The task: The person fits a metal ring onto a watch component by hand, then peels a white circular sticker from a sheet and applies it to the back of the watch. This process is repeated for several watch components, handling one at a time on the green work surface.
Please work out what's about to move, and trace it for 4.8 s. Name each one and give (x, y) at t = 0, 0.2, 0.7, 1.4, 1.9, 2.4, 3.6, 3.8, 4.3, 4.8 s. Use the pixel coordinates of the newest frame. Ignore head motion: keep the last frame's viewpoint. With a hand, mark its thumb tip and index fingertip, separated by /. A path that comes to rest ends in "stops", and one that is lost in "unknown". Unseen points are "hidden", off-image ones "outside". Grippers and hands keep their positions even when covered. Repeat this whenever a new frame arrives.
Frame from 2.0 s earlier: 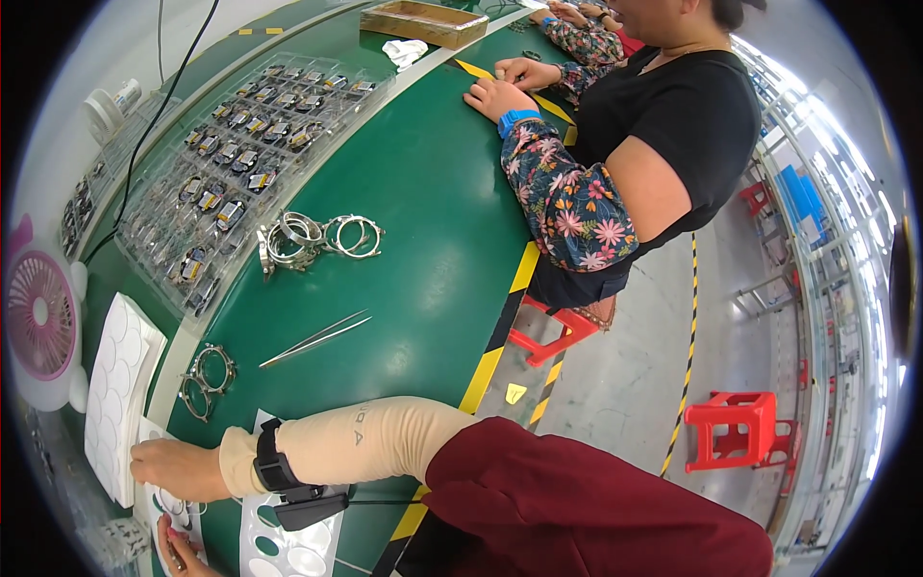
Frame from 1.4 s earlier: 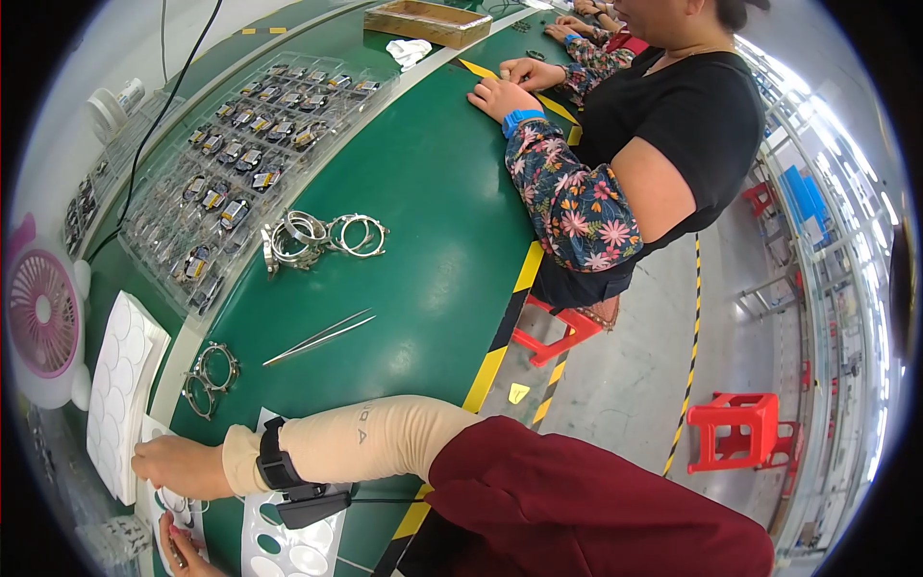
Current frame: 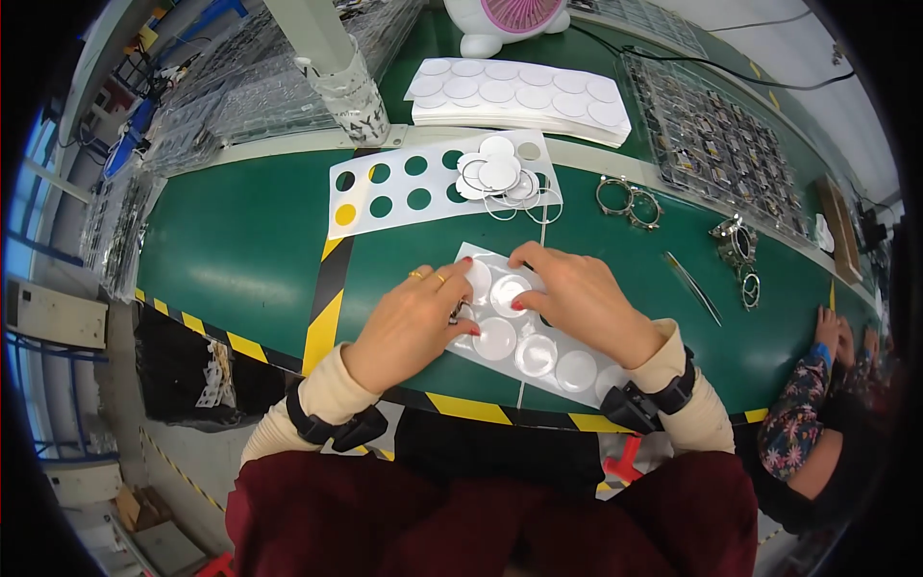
glossy sheet of round white stickers: (537, 335) (537, 347) (549, 337) (550, 344) (544, 354) stops
metal watch case ring: (459, 307) (450, 341) (451, 348) (460, 339) (528, 239) (540, 249) (546, 261) (552, 268) (548, 269) (542, 250)
round white sticker: (511, 296) (507, 314) (504, 310) (509, 324) (594, 232) (562, 252) (549, 259) (551, 267) (546, 270) (540, 251)
left hand: (469, 329)/(462, 300) (459, 347)/(452, 322) (463, 350)/(453, 321) (464, 345)/(456, 314) (520, 202)/(557, 221) (515, 205)/(563, 229) (527, 218)/(558, 239) (530, 220)/(562, 243) (534, 224)/(562, 246) (524, 215)/(554, 232)
right hand: (527, 301)/(522, 267) (519, 307)/(512, 270) (518, 288)/(519, 238) (518, 330)/(496, 299) (599, 233)/(586, 225) (566, 251)/(561, 250) (547, 256)/(564, 245) (542, 251)/(554, 238) (541, 257)/(538, 251) (541, 276)/(541, 230)

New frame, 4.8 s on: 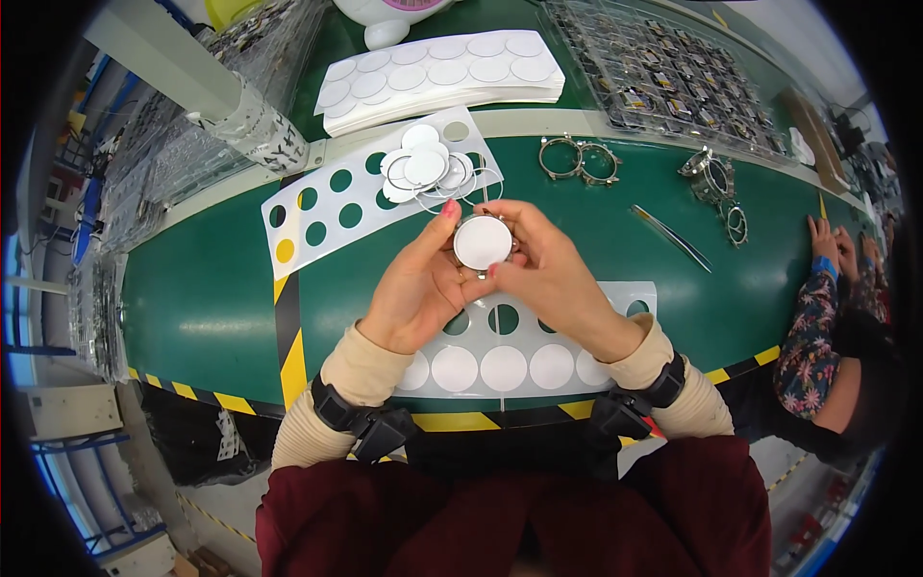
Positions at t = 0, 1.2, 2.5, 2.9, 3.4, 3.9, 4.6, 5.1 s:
glossy sheet of round white stickers: (508, 343) (508, 343) (508, 343) (508, 343) (508, 343) (536, 331) (534, 328) (522, 326)
metal watch case ring: (483, 242) (597, 213) (759, 221) stops
metal watch case ring: hidden hidden (734, 214) (716, 199) (602, 155) stops
metal watch case ring: hidden hidden (726, 205) (705, 197) (587, 156) stops
round white sticker: (551, 366) (551, 366) (551, 366) (551, 366) (551, 366) (551, 366) (678, 379) (633, 354)
left hand: (454, 208)/(495, 216) (467, 225)/(505, 236) (459, 234)/(482, 230) (468, 242)/(492, 236) (406, 215)/(431, 211) (552, 362)/(529, 335) (553, 324)/(535, 305) (592, 130)/(588, 127)
right hand: (492, 268)/(480, 218) (584, 241)/(601, 176) (719, 221)/(734, 215) (696, 219)/(715, 201) (555, 237)/(568, 186) (634, 358)/(641, 304) (658, 370)/(654, 361) (604, 360)/(607, 348)

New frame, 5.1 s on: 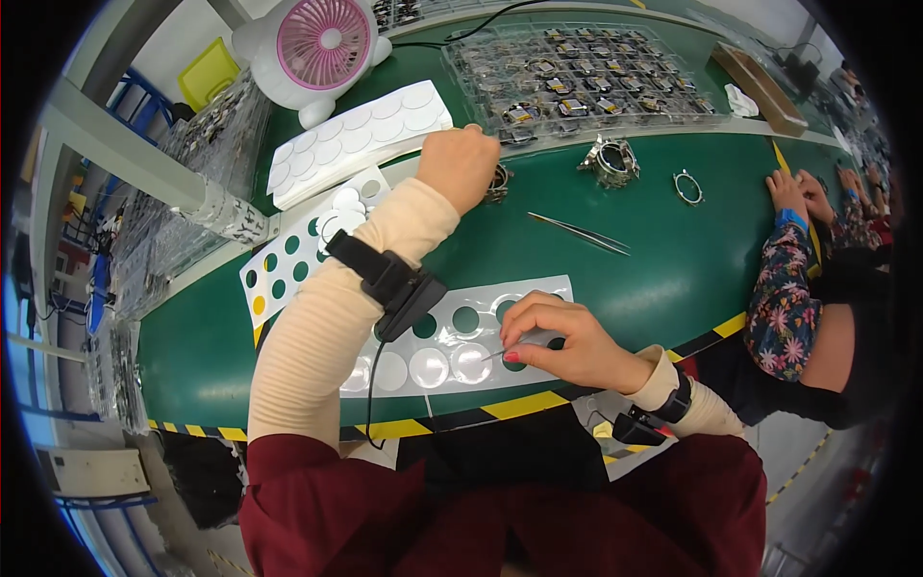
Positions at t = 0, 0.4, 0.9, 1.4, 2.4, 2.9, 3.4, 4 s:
metal watch case ring: (490, 177) (463, 199) (401, 262) (401, 268) (411, 280) (416, 284) (416, 284) (407, 271)
metal watch case ring: (490, 186) (455, 206) (428, 242) stops
round white sticker: (525, 345) (501, 279) (418, 209) (409, 256) (408, 275) (414, 281) (414, 283) (405, 271)
left hand: (483, 155)/(480, 154) (457, 202)/(443, 206) (389, 245)/(402, 238) (370, 250)/(415, 242) (381, 249)/(421, 251) (382, 254)/(420, 254) (379, 252)/(421, 256) (373, 246)/(409, 248)
right hand: (515, 356)/(512, 345) (504, 296)/(501, 281) (431, 210)/(425, 208) (425, 253)/(422, 254) (415, 275)/(425, 254) (396, 277)/(398, 266) (401, 286)/(401, 263) (416, 272)/(410, 240)

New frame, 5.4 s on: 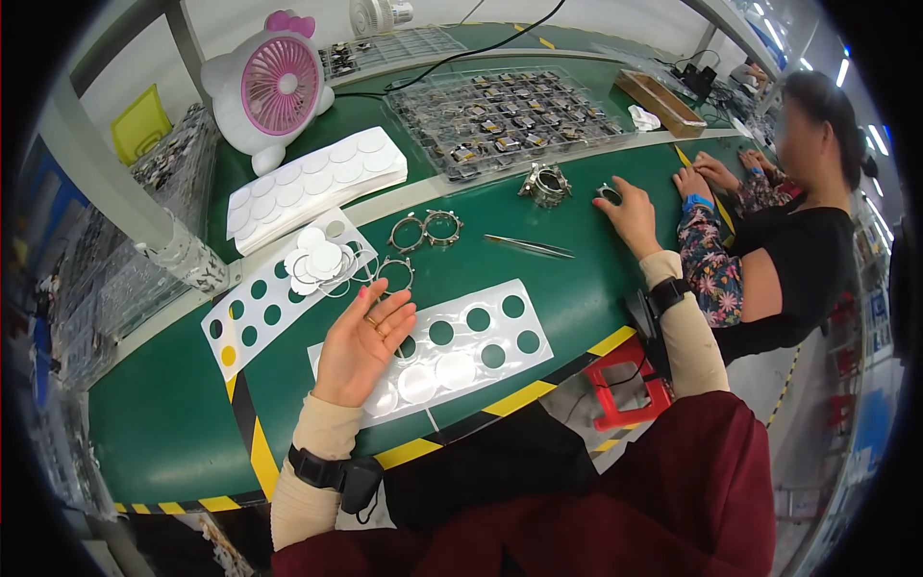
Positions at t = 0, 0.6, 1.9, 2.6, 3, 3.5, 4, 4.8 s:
glossy sheet of round white stickers: (440, 352) (433, 354) (465, 335) stops
metal watch case ring: (394, 276) (394, 276) hidden (361, 305) (365, 290) (379, 305) (379, 308) (387, 311)
round white sticker: (330, 355) (330, 355) (414, 289) (393, 230) (379, 269) (369, 295) (367, 300) (378, 303)
left hand: (358, 289)/(385, 281) (296, 329)/(301, 328) (405, 314)/(409, 292) (348, 286)/(372, 277) (330, 278)/(371, 270) (345, 284)/(375, 285) (343, 284)/(372, 284) (350, 289)/(381, 286)
right hand: (601, 193)/(614, 171) (411, 357)/(407, 333) (411, 303)/(411, 290) (398, 235)/(389, 233) (393, 273)/(388, 275) (379, 303)/(384, 279) (378, 305)/(380, 283) (375, 323)/(362, 301)

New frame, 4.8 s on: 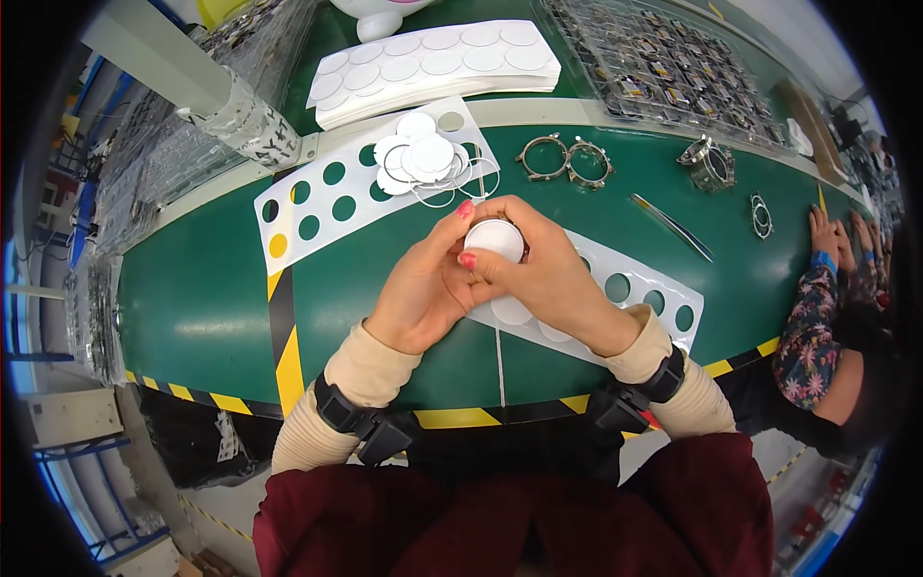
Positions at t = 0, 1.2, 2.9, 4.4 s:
metal watch case ring: (493, 245) (467, 220) (599, 213) (509, 246)
left hand: (457, 208)/(496, 213) (440, 220)/(459, 224) unknown
right hand: (476, 260)/(466, 225) (469, 242)/(463, 185) (597, 231)/(607, 186) (512, 225)/(502, 204)

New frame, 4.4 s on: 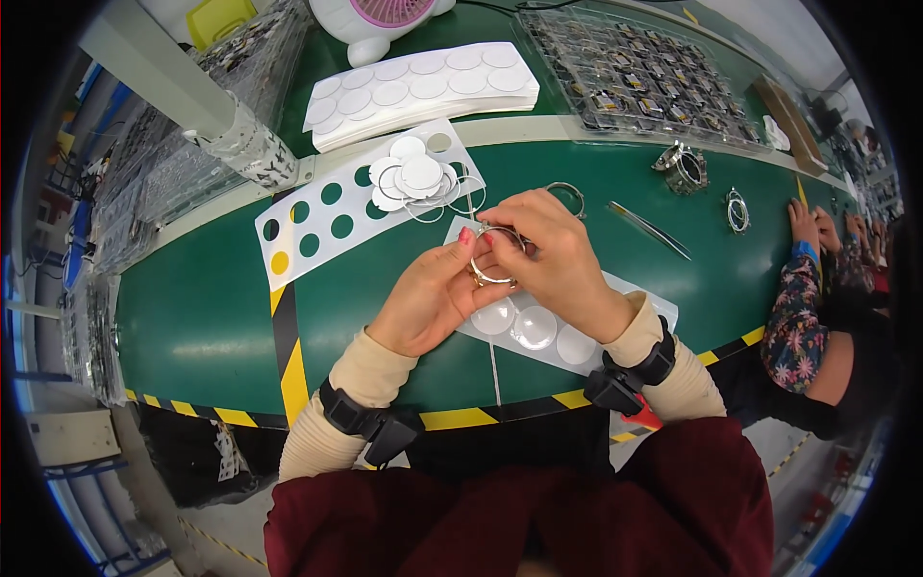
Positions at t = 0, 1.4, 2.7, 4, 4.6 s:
glossy sheet of round white stickers: (560, 312) (560, 312) (560, 312) (587, 319) (567, 317)
metal watch case ring: (498, 255) (488, 243) (396, 266) (436, 340) (368, 293)
round white sticker: hidden hidden (449, 291) (489, 345) (488, 340)
left hand: (468, 230)/(505, 239) (497, 268)/(483, 195) (411, 259)/(415, 229) (470, 323)/(469, 320) (395, 287)/(395, 263)
right hand: (499, 235)/(490, 217) (500, 234)/(490, 240) (479, 169)/(484, 147) (489, 350)/(476, 300) (486, 351)/(485, 333)

